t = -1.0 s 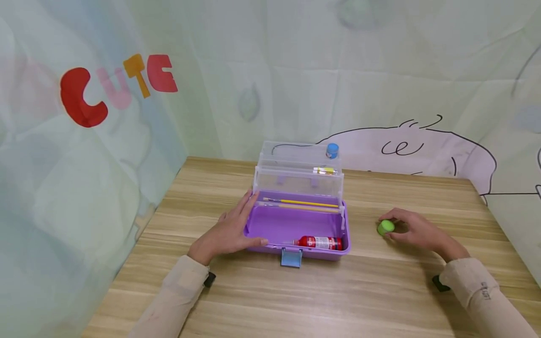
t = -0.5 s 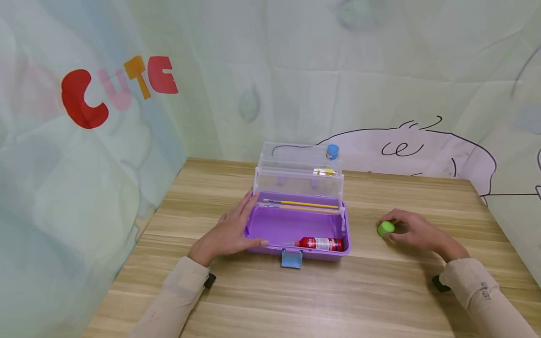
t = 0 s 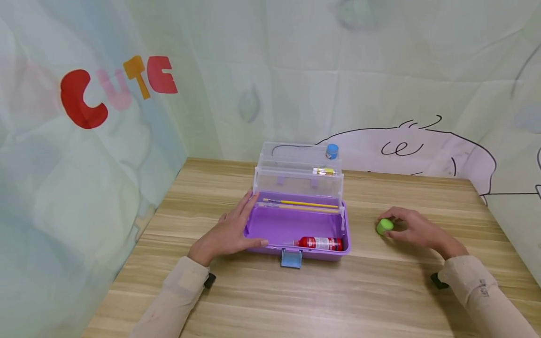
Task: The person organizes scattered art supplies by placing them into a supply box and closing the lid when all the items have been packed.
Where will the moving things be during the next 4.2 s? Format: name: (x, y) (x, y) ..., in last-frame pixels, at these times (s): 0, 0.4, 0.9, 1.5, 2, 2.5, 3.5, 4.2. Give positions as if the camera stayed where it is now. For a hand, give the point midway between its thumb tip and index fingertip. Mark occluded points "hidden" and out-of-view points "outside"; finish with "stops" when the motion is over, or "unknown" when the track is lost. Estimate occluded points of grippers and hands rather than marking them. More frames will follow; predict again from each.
small green paint pot: (385, 226) (381, 222) (373, 211) (368, 196) (361, 186) (353, 175) (335, 157) (324, 151)
right hand: (369, 227) (366, 220) (359, 210) (353, 197) (346, 186) (339, 177) (322, 159) (310, 154)

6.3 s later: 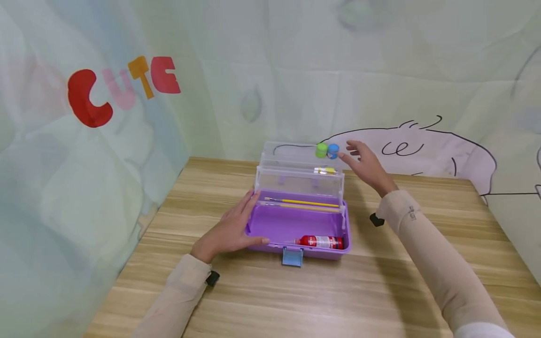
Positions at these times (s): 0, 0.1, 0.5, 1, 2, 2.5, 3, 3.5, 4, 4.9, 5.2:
left hand: (255, 214) (254, 213) (250, 192) (237, 169) (243, 166) (244, 166) (246, 167) (248, 167) (247, 167) (245, 164) (244, 161)
right hand: (332, 148) (334, 149) (339, 154) (341, 159) (337, 165) stops

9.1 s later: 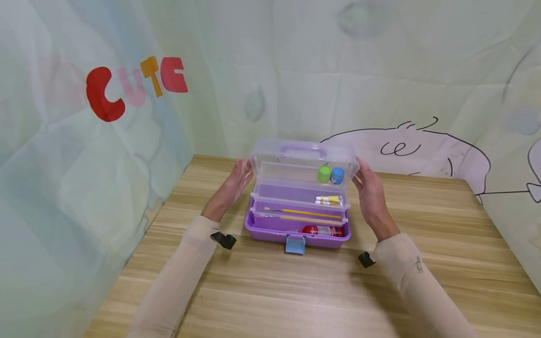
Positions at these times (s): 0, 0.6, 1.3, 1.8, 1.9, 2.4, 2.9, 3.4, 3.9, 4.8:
purple supply box with clear lid: (300, 199) (300, 202) (300, 207) stops
left hand: (239, 158) (238, 165) (235, 178) (236, 187) (237, 189) (239, 196) (243, 187) (249, 191) (253, 194) (254, 195)
right hand: (346, 159) (344, 168) (344, 184) (341, 198) (340, 201) (336, 210) (334, 212) (333, 218) (332, 221) (316, 225)

